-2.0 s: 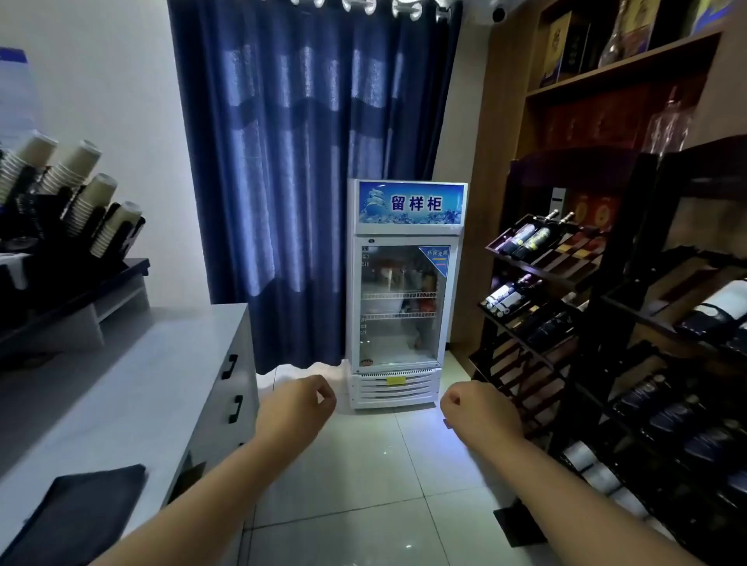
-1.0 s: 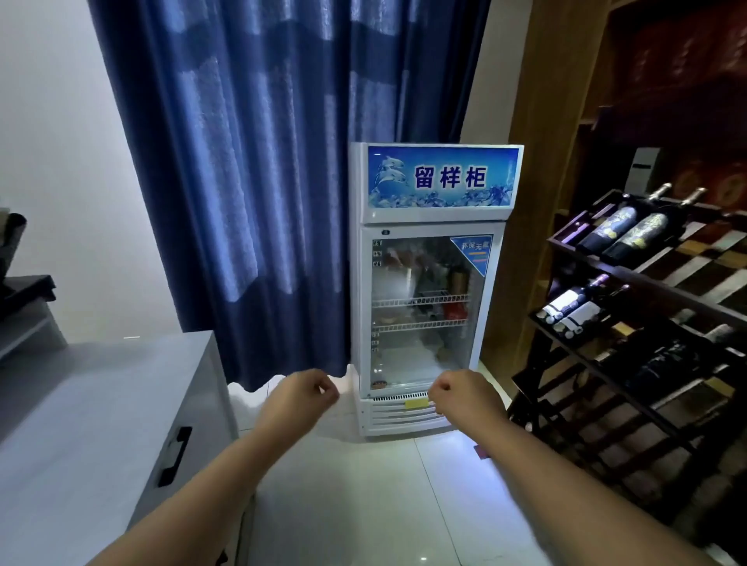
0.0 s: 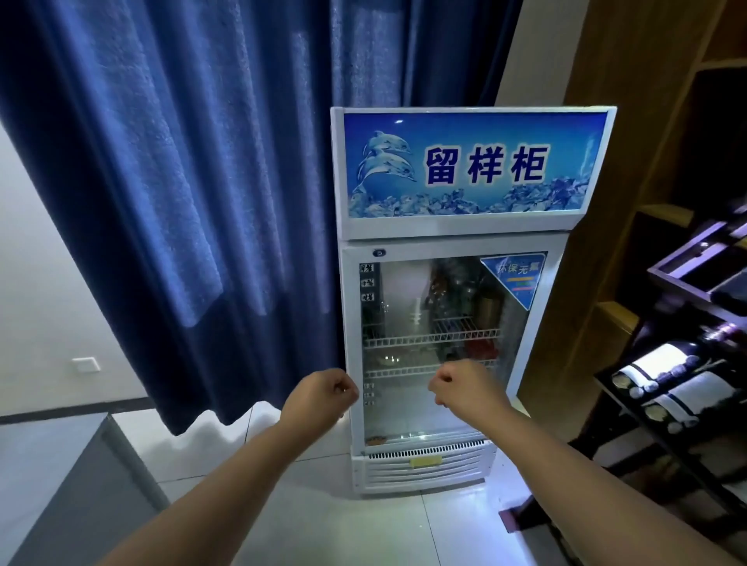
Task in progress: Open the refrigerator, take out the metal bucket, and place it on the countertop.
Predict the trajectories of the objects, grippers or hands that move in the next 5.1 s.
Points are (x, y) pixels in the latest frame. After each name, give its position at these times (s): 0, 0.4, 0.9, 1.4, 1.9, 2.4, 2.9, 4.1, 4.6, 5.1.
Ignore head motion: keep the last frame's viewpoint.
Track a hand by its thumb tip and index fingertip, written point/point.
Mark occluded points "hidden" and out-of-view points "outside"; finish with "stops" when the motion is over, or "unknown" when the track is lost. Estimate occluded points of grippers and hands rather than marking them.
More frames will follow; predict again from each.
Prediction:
white-framed glass refrigerator door: (438, 348) (438, 348) (438, 348) (450, 348) (447, 365) (467, 389) (523, 424) (584, 382) stops
left hand: (350, 392)/(352, 402) (351, 319)/(353, 325) (341, 255)/(330, 257) (342, 236)/(336, 248) (354, 261)/(341, 265) (400, 306)/(407, 294) (522, 367)/(542, 350) (442, 320)/(449, 304) (399, 294)/(396, 298) (394, 281)/(388, 286)
right hand: (435, 382)/(436, 397) (410, 332)/(409, 346) (371, 279)/(372, 267) (359, 272)/(373, 248) (397, 266)/(397, 268) (448, 292)/(449, 287) (562, 335)/(557, 319) (477, 289)/(469, 282) (455, 292)/(450, 293) (440, 280)/(440, 287)

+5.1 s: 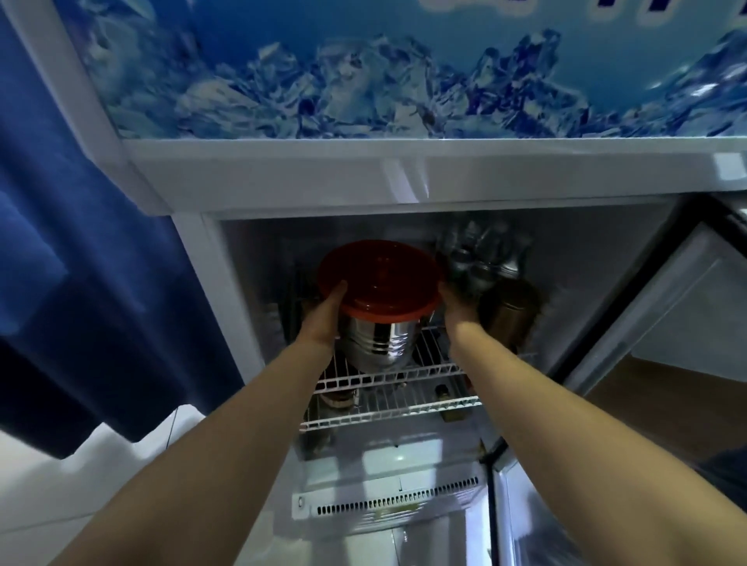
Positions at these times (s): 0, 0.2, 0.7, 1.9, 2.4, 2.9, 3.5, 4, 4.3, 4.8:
metal bucket: (381, 338) (379, 339) (386, 342) outside outside outside hidden outside outside outside
round red bucket lid: (381, 279) (379, 279) (393, 275) (380, 445) (118, 555) outside outside outside outside outside
left hand: (348, 283)/(338, 286) (348, 285)/(342, 284) (354, 283)/(332, 279) (290, 510)/(269, 484) outside unknown
right hand: (439, 281)/(437, 289) (431, 279)/(425, 290) (445, 280)/(433, 280) (476, 502)/(473, 529) outside unknown

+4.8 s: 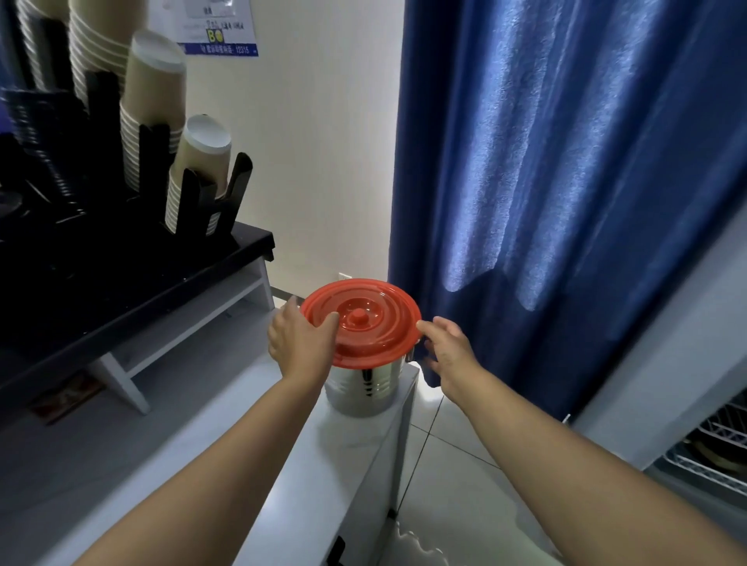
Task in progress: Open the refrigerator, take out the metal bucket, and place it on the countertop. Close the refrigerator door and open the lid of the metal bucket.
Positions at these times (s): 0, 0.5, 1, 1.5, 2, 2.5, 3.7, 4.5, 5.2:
left hand: (332, 311)/(289, 295) (527, 335)/(512, 300) outside outside unknown
right hand: (415, 323)/(429, 317) (567, 352)/(572, 340) outside unknown

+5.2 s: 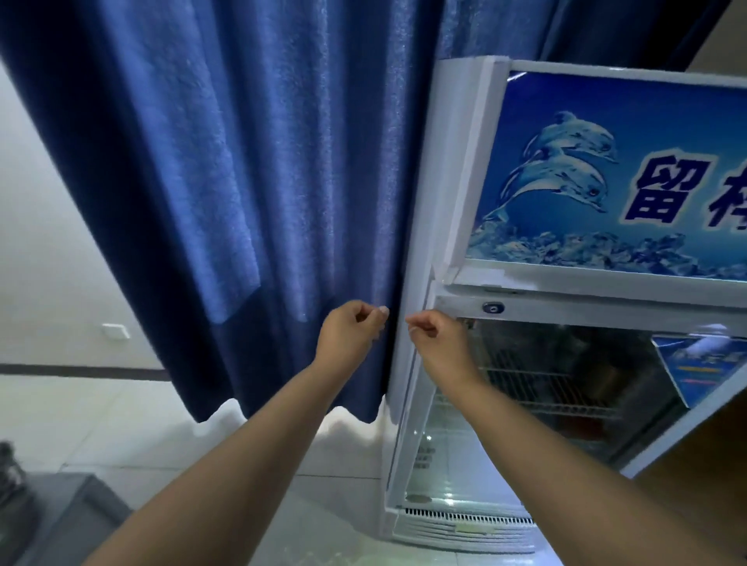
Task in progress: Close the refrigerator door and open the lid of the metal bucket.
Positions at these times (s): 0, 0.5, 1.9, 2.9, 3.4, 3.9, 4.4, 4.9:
metal bucket: (12, 513) (12, 513) outside outside hidden hidden hidden hidden
left hand: (381, 307)/(378, 325) (215, 375)/(217, 398) outside outside unknown
right hand: (411, 329)/(403, 321) (262, 373)/(247, 372) outside outside unknown

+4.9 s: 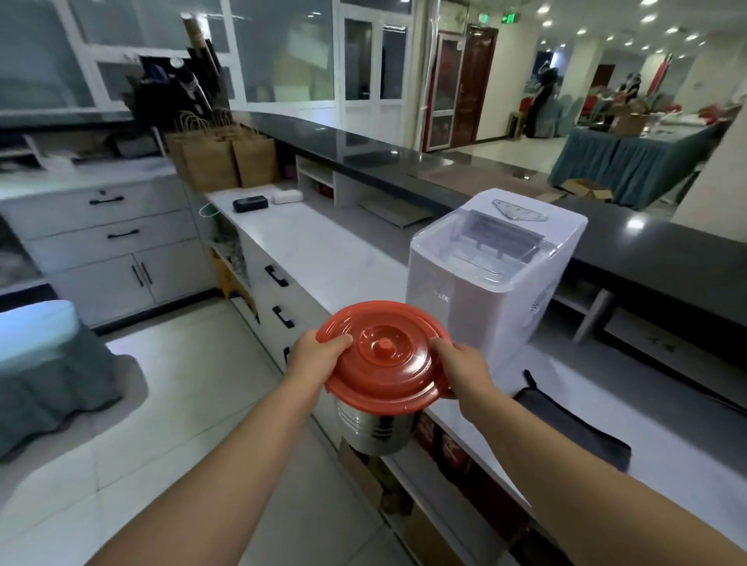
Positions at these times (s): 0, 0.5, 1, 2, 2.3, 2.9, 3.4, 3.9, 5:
metal bucket: (377, 424) (334, 341) (319, 299) (354, 284) (356, 286) (363, 271) stops
round red bucket lid: (384, 355) (336, 288) (332, 258) (371, 249) (374, 251) (378, 223) (366, 193) (329, 196) (332, 252)
left hand: (350, 337)/(350, 343) (306, 270)/(308, 276) (305, 235)/(301, 240) (349, 225)/(348, 229) (352, 225)/(351, 231) (345, 189)/(349, 196) (329, 166)/(331, 163) (309, 178)/(311, 172) (314, 258)/(320, 255)
right hand: (430, 344)/(427, 355) (372, 269)/(372, 281) (357, 242)/(356, 253) (389, 235)/(385, 243) (393, 238)/(392, 249) (399, 214)/(404, 219) (384, 191)/(388, 193) (360, 190)/(371, 192) (373, 214)/(367, 209)

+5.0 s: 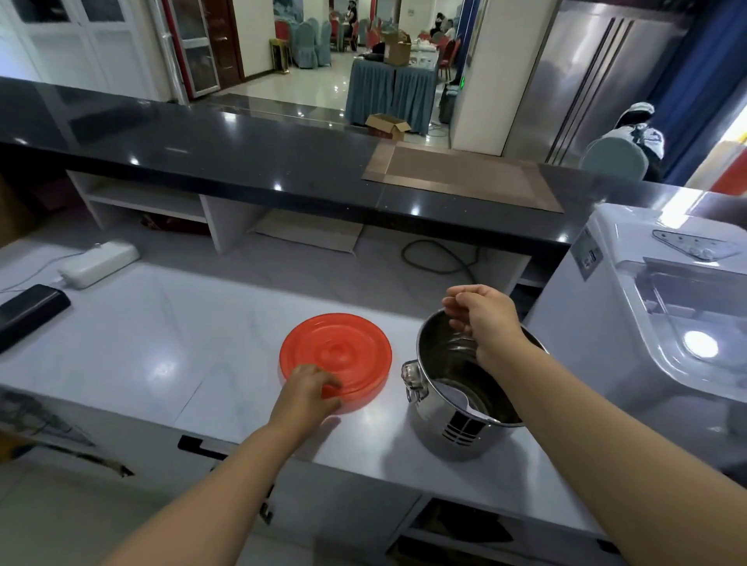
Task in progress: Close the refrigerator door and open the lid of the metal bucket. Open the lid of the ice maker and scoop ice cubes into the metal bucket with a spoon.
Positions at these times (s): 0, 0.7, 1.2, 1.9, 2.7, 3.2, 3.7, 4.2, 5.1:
clear plastic ice maker lid: (700, 327) (700, 327) (700, 327) (711, 336) outside outside outside outside outside
left hand: (337, 401)/(340, 386) (483, 293)/(485, 288) (673, 357)/(663, 305) (720, 393)/(720, 274) outside (691, 190)/(685, 196) (672, 210)/(630, 196) (682, 204)/(623, 195) (483, 249)/(497, 263)
right hand: (460, 299)/(449, 293) (525, 280)/(511, 274) (732, 301)/(723, 294) outside outside outside outside outside (523, 310)/(517, 317)

